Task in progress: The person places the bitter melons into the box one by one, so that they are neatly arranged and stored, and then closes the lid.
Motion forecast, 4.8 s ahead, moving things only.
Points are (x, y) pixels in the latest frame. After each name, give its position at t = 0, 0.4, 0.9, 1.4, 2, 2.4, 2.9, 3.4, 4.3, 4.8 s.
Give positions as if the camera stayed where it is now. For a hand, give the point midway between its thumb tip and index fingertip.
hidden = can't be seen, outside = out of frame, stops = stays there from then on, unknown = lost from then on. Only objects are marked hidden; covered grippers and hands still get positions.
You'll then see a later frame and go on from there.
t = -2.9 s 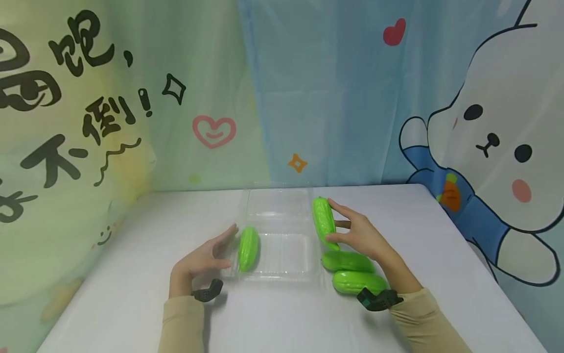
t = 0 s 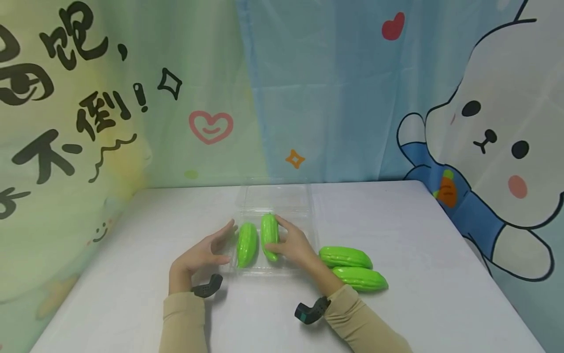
right hand: (278, 228) (276, 231) (275, 236) stops

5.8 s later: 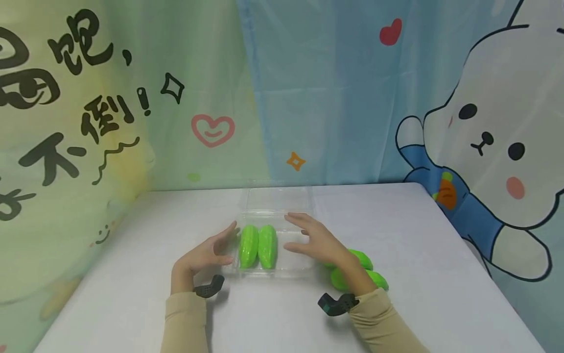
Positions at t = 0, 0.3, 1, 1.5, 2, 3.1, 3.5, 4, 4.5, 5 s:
green toy bitter melon: (348, 259) (348, 259) (348, 259) (348, 259) (348, 259) (346, 248) (345, 246) (345, 247) stops
right hand: (292, 228) (309, 231) (340, 237) (344, 245) (344, 250) (346, 238) (346, 239) (351, 244) (350, 244) (347, 241)

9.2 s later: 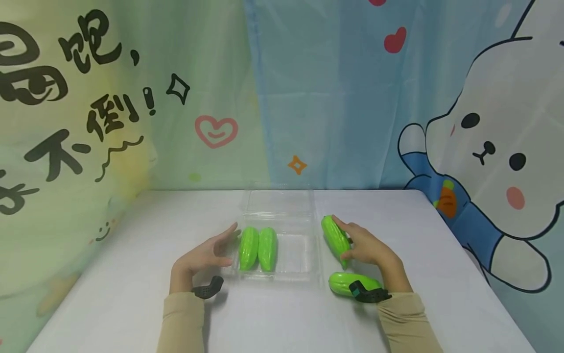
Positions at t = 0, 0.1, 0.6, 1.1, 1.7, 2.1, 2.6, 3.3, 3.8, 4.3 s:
green toy bitter melon: (336, 238) (336, 237) (335, 230) (329, 226) (316, 222) (309, 219) (295, 228) (287, 235) (285, 242) (285, 246)
right hand: (342, 234) (342, 233) (342, 228) (337, 223) (325, 220) (317, 218) (304, 226) (295, 232) (292, 238) (292, 242)

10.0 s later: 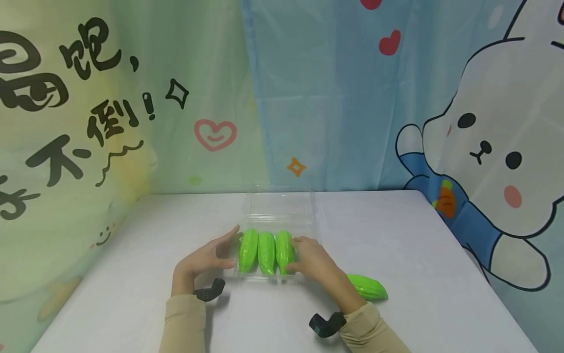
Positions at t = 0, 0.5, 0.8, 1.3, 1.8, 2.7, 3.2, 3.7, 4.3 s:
green toy bitter melon: (360, 286) (360, 286) (360, 286) (360, 286) (360, 286) (358, 284) (357, 275) (352, 265) (348, 259)
right hand: (295, 252) (299, 246) (302, 245) (316, 255) (350, 273) (352, 278) (352, 266) (347, 253) (347, 244)

